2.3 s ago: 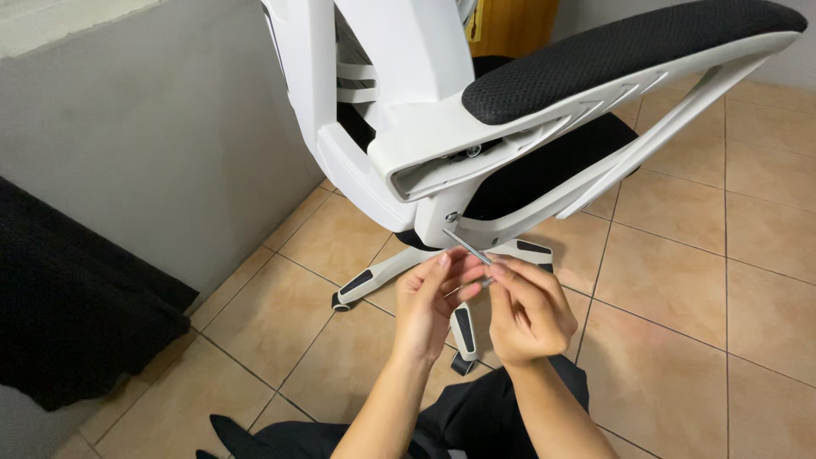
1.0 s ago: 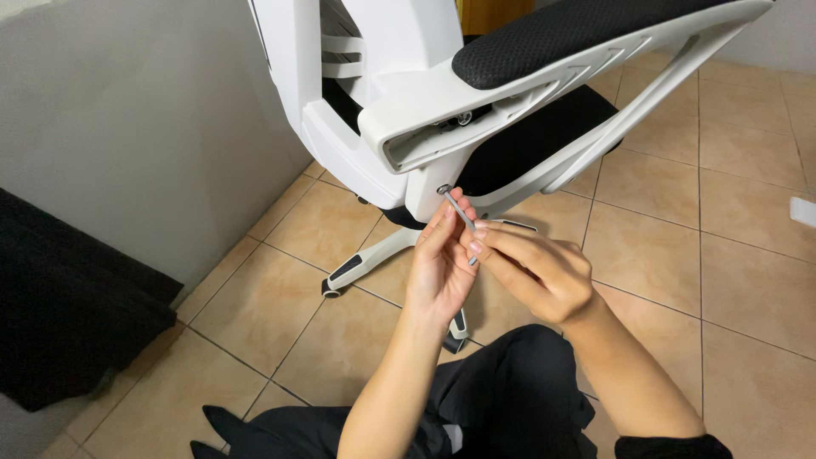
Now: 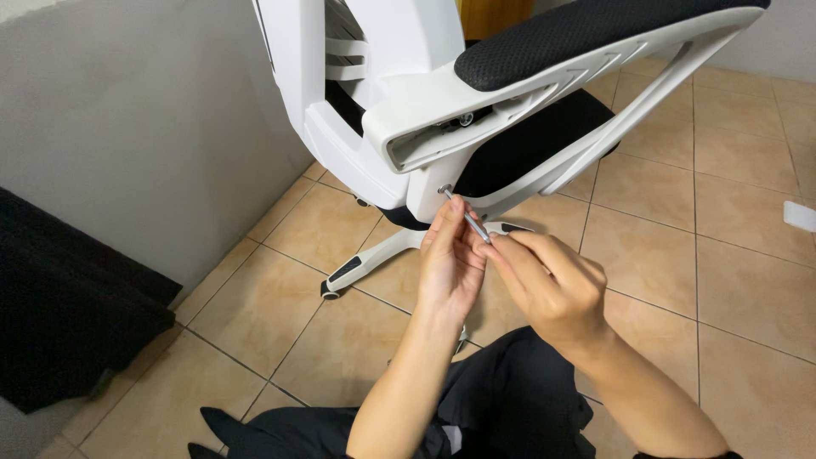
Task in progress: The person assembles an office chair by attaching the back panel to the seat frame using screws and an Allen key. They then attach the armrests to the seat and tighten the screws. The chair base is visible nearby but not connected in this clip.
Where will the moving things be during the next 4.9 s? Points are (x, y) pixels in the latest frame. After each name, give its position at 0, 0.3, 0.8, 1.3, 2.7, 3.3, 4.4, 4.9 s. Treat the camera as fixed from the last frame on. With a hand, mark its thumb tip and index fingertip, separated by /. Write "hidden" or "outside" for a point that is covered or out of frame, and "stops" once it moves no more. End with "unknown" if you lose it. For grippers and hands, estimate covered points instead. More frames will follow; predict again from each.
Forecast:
silver Allen key: (472, 222) (472, 217) (471, 220) (466, 208) (482, 248) (487, 154) (507, 159) (514, 161)
white and black office chair: (446, 138) (446, 138) (446, 138) (446, 138) (446, 138) (464, 149) (464, 143) (473, 142)
left hand: (452, 203)/(461, 202) (455, 210)/(468, 192) (456, 200)/(465, 205) (460, 202)/(470, 191) (479, 243)/(482, 235) (449, 183)/(349, 96) (419, 163)/(375, 54) (429, 165)/(383, 55)
right hand: (491, 243)/(500, 233) (487, 239)/(492, 231) (506, 240)/(493, 215) (477, 255)/(485, 222) (490, 270)/(502, 263) (502, 160)/(503, 144) (548, 168)/(537, 164) (532, 177)/(539, 172)

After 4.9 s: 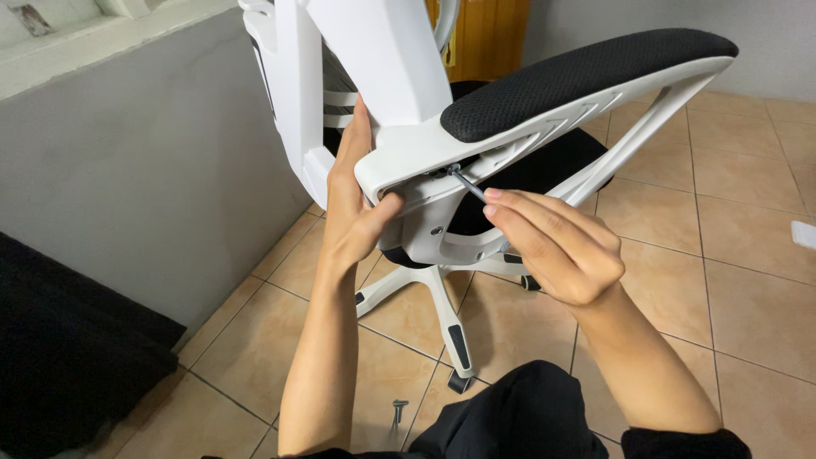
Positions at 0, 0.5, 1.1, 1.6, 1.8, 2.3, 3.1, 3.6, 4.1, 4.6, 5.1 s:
silver Allen key: (476, 190) (499, 171) (483, 181) (480, 184) (496, 196) (505, 201) (504, 201) (511, 191) (503, 195) (494, 192) (496, 198)
left hand: (403, 196)/(360, 100) (410, 194)/(366, 97) (405, 200)/(375, 93) (404, 200)/(373, 95) (403, 200)/(375, 97) (406, 202)/(375, 97) (409, 202)/(377, 97) (407, 199)/(375, 94) (401, 201)/(369, 97) stops
right hand: (493, 204)/(498, 200) (546, 178)/(531, 160) (505, 203)/(497, 172) (493, 251)/(488, 192) (498, 238)/(481, 191) (535, 211)/(542, 179) (507, 244)/(542, 203) (532, 195)/(533, 224) (533, 214)/(574, 217) (504, 235)/(528, 206) (522, 207)/(511, 180)

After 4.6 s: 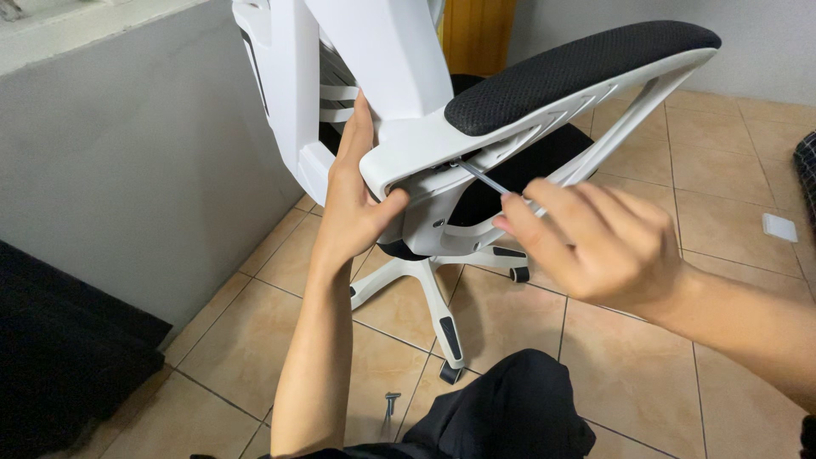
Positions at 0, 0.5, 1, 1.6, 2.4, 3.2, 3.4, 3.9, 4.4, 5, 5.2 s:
silver Allen key: (491, 182) (492, 188) (483, 176) (480, 174) (499, 179) (491, 174) (490, 176) (481, 177) (487, 183) (519, 338) (507, 337)
white and black office chair: (444, 166) (444, 165) (442, 163) (445, 163) (442, 162) (442, 162) (441, 161) (439, 163) (443, 163) (433, 166) (422, 149)
left hand: (398, 194)/(364, 90) (397, 195)/(362, 91) (404, 189)/(357, 88) (413, 185)/(355, 88) (412, 186)/(352, 88) (400, 187)/(357, 91) (398, 186)/(358, 92) (397, 188)/(358, 96) (404, 187)/(361, 95) (440, 211)/(376, 141) (492, 222)/(419, 147)
right hand: (500, 224)/(524, 196) (518, 197)/(507, 170) (526, 203)/(512, 171) (506, 230)/(499, 181) (526, 164)/(523, 201) (518, 197)/(524, 221) (503, 186)/(508, 242) (500, 216)/(523, 177) (511, 190)/(532, 210) (545, 334)/(531, 330) (530, 331)/(511, 330)

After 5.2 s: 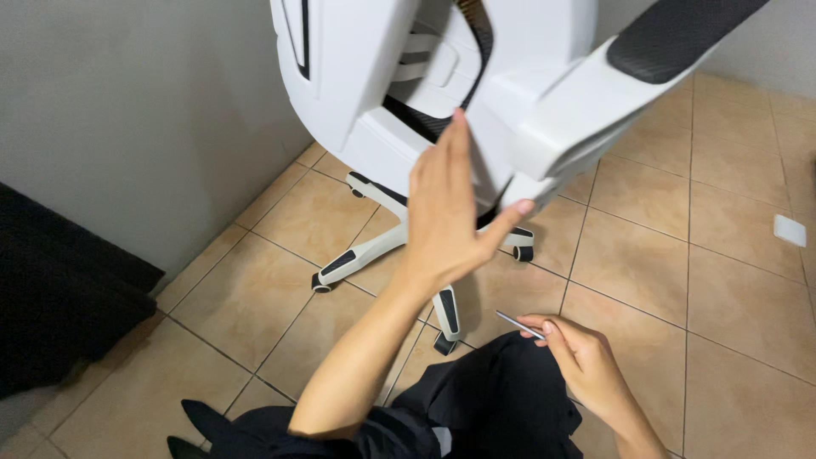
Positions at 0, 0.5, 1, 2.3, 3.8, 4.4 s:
silver Allen key: (522, 325) (524, 306) (527, 285) hidden hidden hidden
white and black office chair: (459, 121) (455, 119) (437, 125) (428, 133) (439, 159) (422, 141)
left hand: (528, 208)/(456, 118) (456, 205)/(458, 182) (389, 177)/(379, 142) (537, 115)/(535, 110) outside (548, 158)/(531, 113)
right hand: (547, 321)/(525, 318) (533, 261)/(522, 282) (495, 287)/(507, 255) (598, 114)/(603, 22) (613, 98)/(610, 60) (599, 73)/(606, 48)

